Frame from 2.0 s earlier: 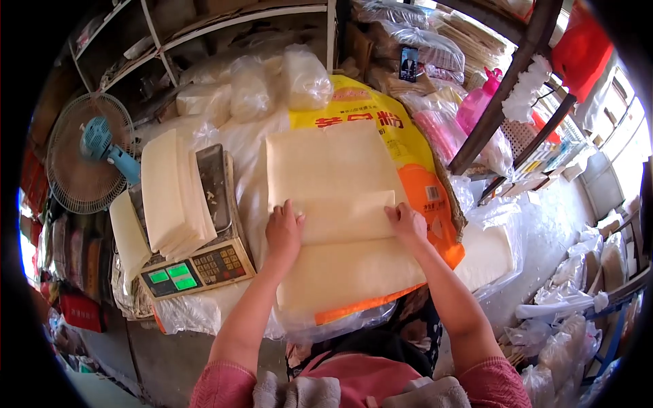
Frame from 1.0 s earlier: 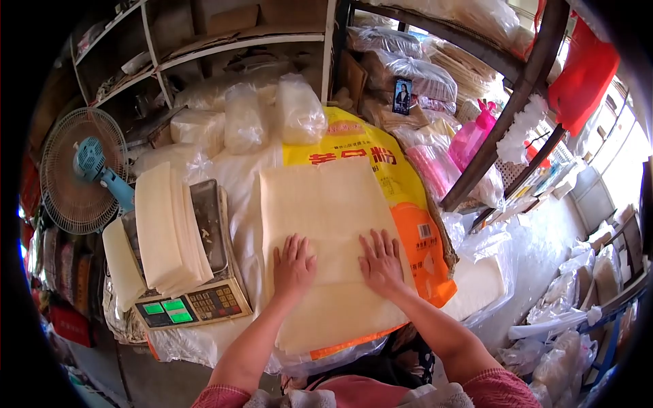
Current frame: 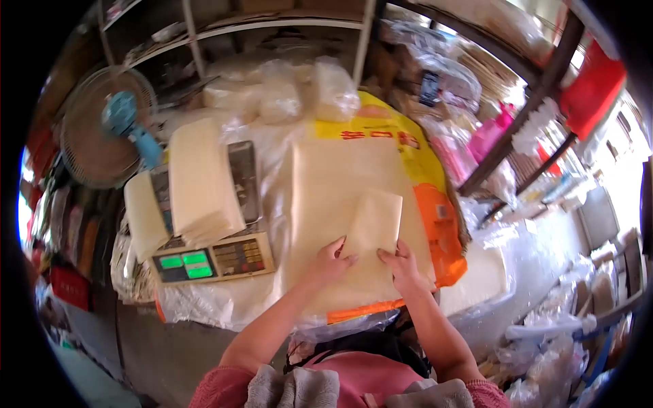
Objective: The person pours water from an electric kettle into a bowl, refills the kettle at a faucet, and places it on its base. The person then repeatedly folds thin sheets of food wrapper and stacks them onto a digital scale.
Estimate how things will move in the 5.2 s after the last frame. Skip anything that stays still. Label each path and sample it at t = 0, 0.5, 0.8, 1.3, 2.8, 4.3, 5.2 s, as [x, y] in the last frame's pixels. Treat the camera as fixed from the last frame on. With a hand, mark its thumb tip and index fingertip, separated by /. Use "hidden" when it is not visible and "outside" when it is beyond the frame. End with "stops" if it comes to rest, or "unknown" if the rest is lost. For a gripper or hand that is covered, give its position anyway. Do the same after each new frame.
thin cream food wrapper sheet: [373, 226] [196, 164] stops
thin cream food wrapper sheet: [337, 204] [337, 204] [337, 204] [351, 229] [362, 218] [362, 219] [348, 224]
left hand: [351, 261]/[348, 234] [174, 194]/[163, 170] [180, 194]/[171, 173] [291, 279]/[267, 255] [342, 260]/[322, 232] [329, 249]/[318, 224] [306, 243]/[280, 216]
right hand: [379, 248]/[383, 235] [366, 267]/[362, 247] [359, 284]/[357, 275] [330, 298]/[331, 297] [381, 203]/[381, 198] [416, 235]/[418, 231] [382, 254]/[366, 240]

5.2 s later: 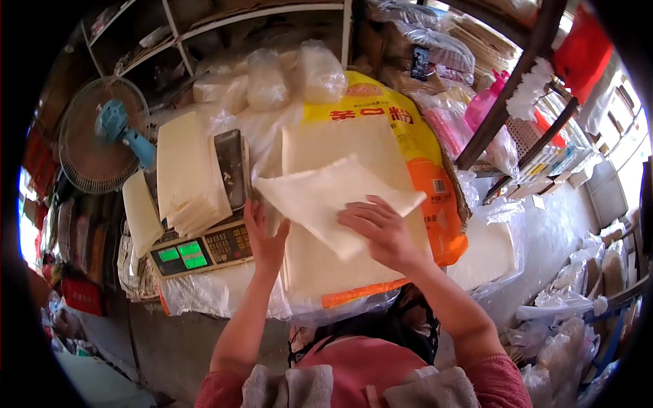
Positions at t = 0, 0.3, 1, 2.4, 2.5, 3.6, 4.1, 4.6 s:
thin cream food wrapper sheet: [332, 202] [351, 213] [349, 212] [225, 141] [173, 139] [178, 160] stops
thin cream food wrapper sheet: hidden hidden hidden [333, 204] [333, 204] [342, 197] [395, 81] [354, 196]
left hand: [293, 225]/[264, 199] [307, 261]/[307, 237] [310, 238]/[305, 222] [217, 199]/[191, 162] [168, 181]/[152, 155] [328, 281]/[319, 252] [333, 278]/[316, 247] [310, 261]/[312, 256]
right hand: [367, 231]/[347, 217] [392, 251]/[387, 245] [389, 245]/[387, 215] [364, 255]/[367, 232] [369, 257]/[371, 234] [340, 268]/[331, 248] [428, 131]/[422, 115] [402, 277]/[397, 267]

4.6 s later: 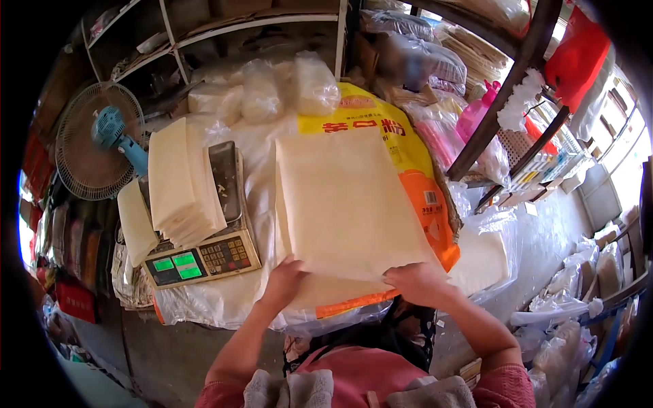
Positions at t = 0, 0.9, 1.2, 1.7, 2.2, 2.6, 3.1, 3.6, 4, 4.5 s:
thin cream food wrapper sheet: [347, 209] [344, 212] [346, 206] [343, 236] [341, 232] [343, 233] [343, 222] [350, 226] [168, 147] [170, 166]
left hand: [304, 273]/[306, 268] [327, 258]/[320, 234] [297, 250]/[297, 243] [298, 265]/[290, 245] [330, 270]/[318, 236] [306, 250]/[299, 233] [321, 224]/[315, 203] [337, 262]/[328, 235] [158, 186]/[143, 158] [186, 229]/[161, 212]
right hand: [394, 288]/[389, 279] [360, 231]/[363, 206] [349, 243]/[350, 218] [380, 272]/[372, 259] [377, 250]/[389, 231] [387, 256]/[387, 233] [369, 218]/[377, 193] [359, 238]/[363, 220] [331, 237]/[327, 215] [327, 288]/[323, 284]

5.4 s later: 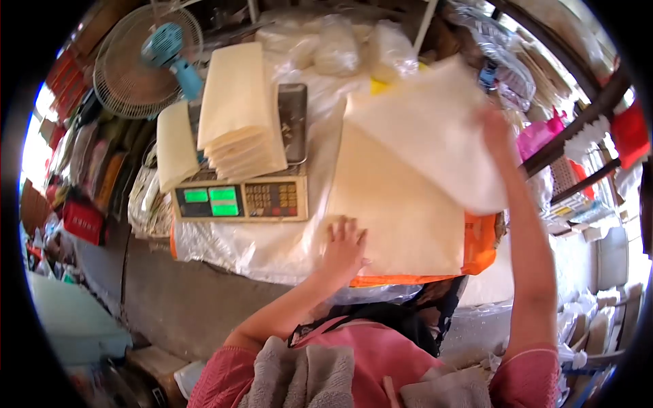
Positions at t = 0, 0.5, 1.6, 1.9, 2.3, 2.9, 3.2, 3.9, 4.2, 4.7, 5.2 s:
thin cream food wrapper sheet: [434, 128] [434, 184] [406, 183] [416, 184] [403, 196] [401, 195] [401, 202] [398, 183] [371, 141] [238, 89] [232, 90]
left hand: [367, 260]/[365, 231] [368, 235]/[364, 201] [376, 228]/[376, 202] [352, 215]/[359, 198] [350, 212]/[329, 176] [374, 235]/[374, 202] [356, 211]/[351, 193] [380, 193]/[366, 166] [345, 193]/[331, 147] [214, 118]/[207, 95] [318, 231]/[299, 201]
right hand: [482, 121]/[475, 123] [417, 255]/[406, 236] [417, 200]/[424, 181] [404, 217]/[403, 195] [435, 244]/[429, 227] [429, 226]/[442, 205] [435, 236]/[442, 215] [419, 211]/[429, 195] [401, 228]/[407, 209] [403, 229]/[406, 210] [359, 264]/[360, 260]

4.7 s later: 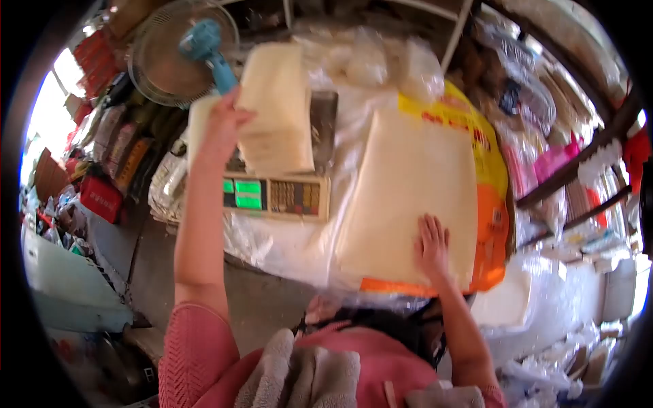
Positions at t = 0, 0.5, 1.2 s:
left hand: [249, 114]/[244, 92] [338, 230]/[323, 199] [393, 239]/[384, 208]
right hand: [417, 240]/[422, 221] [372, 268]/[373, 265] [411, 235]/[408, 223]

